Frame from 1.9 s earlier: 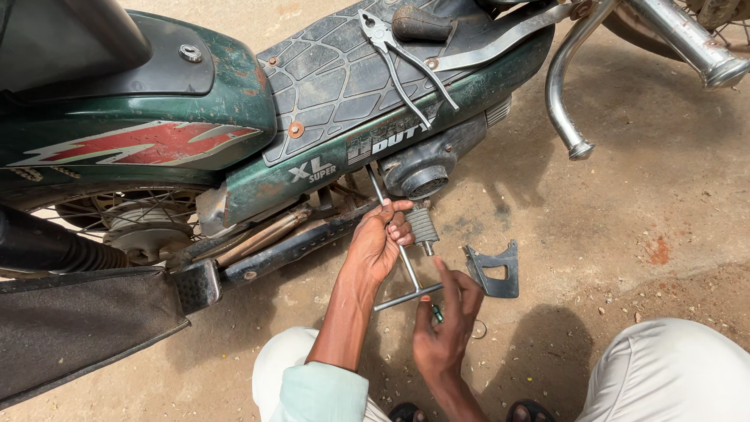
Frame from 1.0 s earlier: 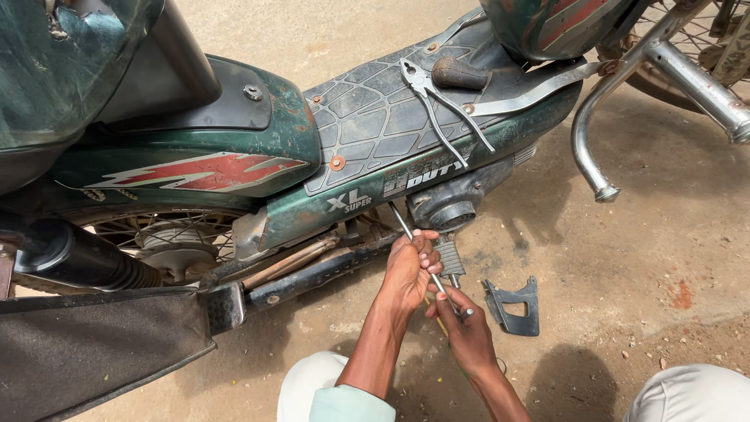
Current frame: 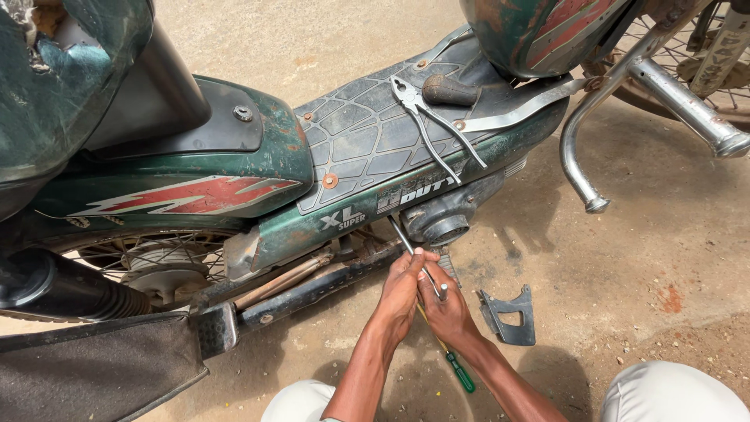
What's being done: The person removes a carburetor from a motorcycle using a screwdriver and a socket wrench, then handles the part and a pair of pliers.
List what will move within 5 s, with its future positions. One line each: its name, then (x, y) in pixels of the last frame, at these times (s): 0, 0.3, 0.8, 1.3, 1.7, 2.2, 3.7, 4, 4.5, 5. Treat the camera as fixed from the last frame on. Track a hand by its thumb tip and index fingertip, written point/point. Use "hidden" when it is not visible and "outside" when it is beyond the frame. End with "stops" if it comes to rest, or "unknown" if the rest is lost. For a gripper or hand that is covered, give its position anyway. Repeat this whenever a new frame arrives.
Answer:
T-handle socket wrench: (421, 265) (420, 266) (421, 270) (421, 272) (420, 264) (478, 307) (433, 341) hidden hidden hidden
left hand: (418, 250)/(434, 260) (423, 254)/(435, 266) (426, 258)/(427, 269) (426, 264)/(431, 275) (392, 256)/(403, 256) (374, 221)/(382, 209) (374, 238)/(392, 237) (370, 241)/(396, 232) (366, 230)/(385, 221) (357, 225)/(372, 215)
right hand: (420, 272)/(411, 262) (421, 281)/(415, 261) (430, 289)/(422, 266) (431, 288)/(425, 266) (427, 284)/(424, 276) (512, 349)/(500, 336) (376, 229)/(392, 238) (375, 238)/(384, 235) (375, 238)/(381, 234) (374, 235)/(380, 229)

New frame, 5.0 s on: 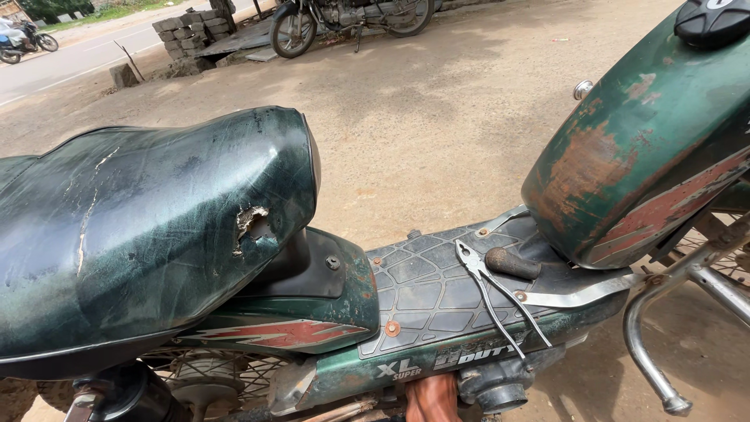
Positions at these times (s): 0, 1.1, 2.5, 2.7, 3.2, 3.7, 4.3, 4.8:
left hand: (399, 362)/(416, 352) (398, 344)/(407, 333) (441, 386)/(432, 358) (435, 376)/(431, 377) (432, 375)/(430, 363) (448, 366)/(432, 367) (456, 369)/(442, 376) (451, 367)/(440, 377)
right hand: (416, 375)/(421, 367) (422, 364)/(425, 349) outside outside outside outside outside outside

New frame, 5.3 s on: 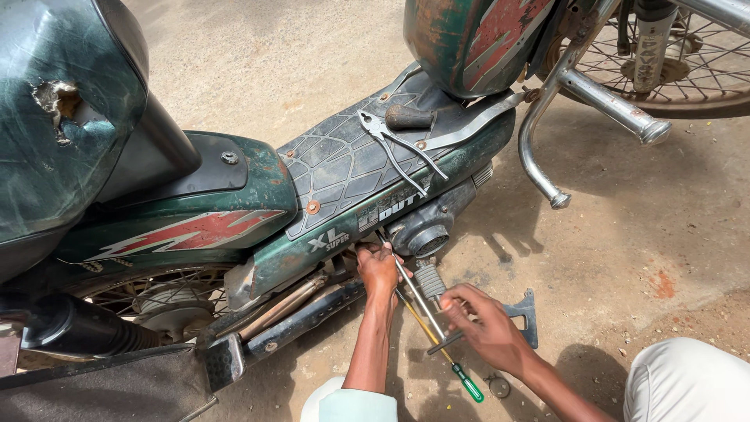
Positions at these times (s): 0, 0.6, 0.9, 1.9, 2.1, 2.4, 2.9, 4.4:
T-handle socket wrench: (416, 295) (415, 292) (419, 297) (416, 293) (414, 300) (415, 298) (411, 286) (399, 268)
left hand: (390, 243)/(385, 250) (388, 242)/(381, 248) (388, 244)/(383, 250) (386, 245)/(383, 250) (387, 246)/(385, 250) (377, 245)/(382, 254) (378, 238)/(388, 248) (323, 240)/(331, 234)
right hand: (453, 317)/(447, 314) (460, 351)/(438, 315) (455, 351)/(423, 326) (443, 340)/(439, 320) (449, 348)/(433, 306) (423, 327)/(428, 304) (420, 301)/(408, 294) (403, 281)/(394, 278)

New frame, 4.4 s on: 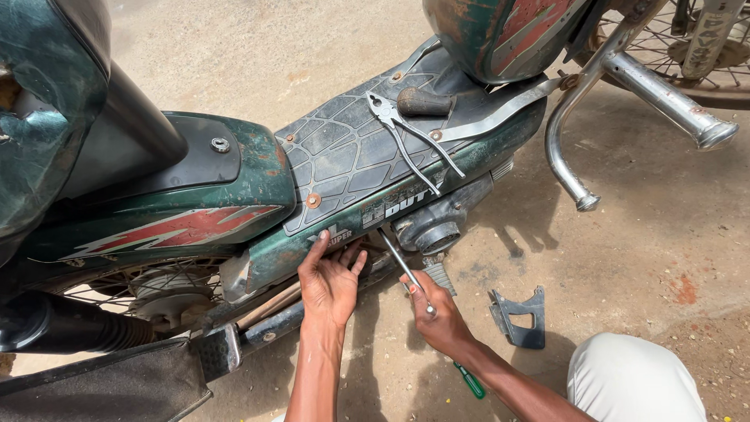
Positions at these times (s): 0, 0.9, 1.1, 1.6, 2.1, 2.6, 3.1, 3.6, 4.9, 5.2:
T-handle socket wrench: (408, 272) (406, 277) (411, 273) (420, 268) (406, 275) (401, 281) (376, 265) (384, 290) (446, 374) (448, 385)
metal carburetor: hidden hidden hidden hidden hidden hidden hidden hidden (377, 264) (388, 276)
left hand: (325, 241)/(335, 233) (344, 247)/(349, 244) (356, 245)/(363, 236) (359, 218)/(364, 211) (360, 222)/(365, 216) (362, 221)/(366, 214) (362, 254)/(368, 246) (356, 237)/(360, 230) (353, 257)/(375, 249) (367, 269)/(394, 265)
right hand: (411, 287)/(402, 282) (410, 292)/(401, 275) (416, 292)/(407, 276) (422, 277)/(412, 276) (412, 288)/(406, 277) (409, 301)/(409, 283) (378, 289)/(382, 271) (375, 328)/(387, 293) (490, 412)/(466, 398) (466, 418)/(464, 408)

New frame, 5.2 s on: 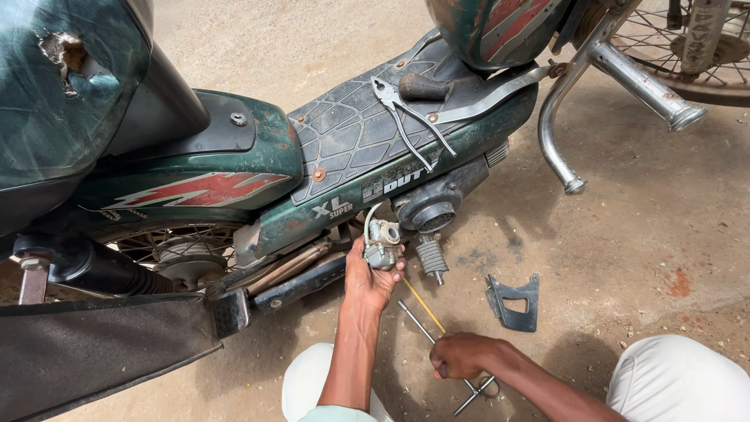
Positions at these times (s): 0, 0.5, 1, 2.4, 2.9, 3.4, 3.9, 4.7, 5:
steel pliers: (405, 117) (405, 117) (405, 117) (405, 117) (405, 117) (397, 123) (417, 254) (417, 247) (414, 247)
metal carburetor: (382, 244) (363, 252) (359, 242) (363, 244) (373, 242) (378, 248) (375, 252) stops
left hand: (364, 237)/(388, 234) (391, 252)/(369, 232) (386, 251)/(354, 230) (379, 250)/(370, 234) (385, 246)/(370, 232) (395, 249)/(375, 238) (393, 254)/(370, 244) (387, 254)/(362, 238) (393, 257)/(368, 242)
right hand: (446, 377)/(447, 369) (372, 245)/(349, 224) (371, 240)/(361, 231) (388, 226)/(383, 214) (412, 232)/(429, 241) (376, 152)/(391, 142) (401, 261)/(397, 293) (419, 268)/(416, 251) (424, 268)/(416, 254)

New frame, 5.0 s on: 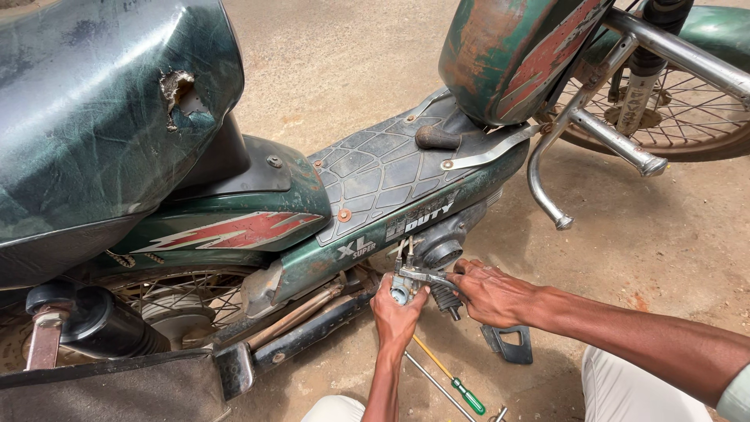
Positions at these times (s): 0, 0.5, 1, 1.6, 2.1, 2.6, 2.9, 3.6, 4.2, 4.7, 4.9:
steel pliers: (437, 279) (435, 274) (439, 276) (441, 278) (443, 279) (454, 273) (404, 187) (397, 186) stops
metal carburetor: (404, 288) (405, 284) (410, 292) (418, 297) (416, 296) (409, 291) (411, 289) (405, 298) stops
left hand: (426, 288)/(398, 275) (426, 296)/(416, 270) (429, 305)/(423, 275) (432, 301)/(434, 283) (431, 299)/(427, 281) (423, 298)/(415, 282) (433, 296)/(403, 275) (421, 295)/(407, 274) (415, 296)/(408, 280) (370, 277)/(395, 276) (374, 277)/(404, 280)
right hand: (468, 296)/(453, 283) (476, 297)/(458, 284) (477, 289)/(452, 272) (470, 293)/(461, 283) (472, 293)/(459, 281) (475, 282)/(478, 287) (406, 208)/(420, 196) (419, 282)/(402, 279) (414, 282)/(404, 275) (413, 278)/(403, 271) (408, 280)/(397, 270)

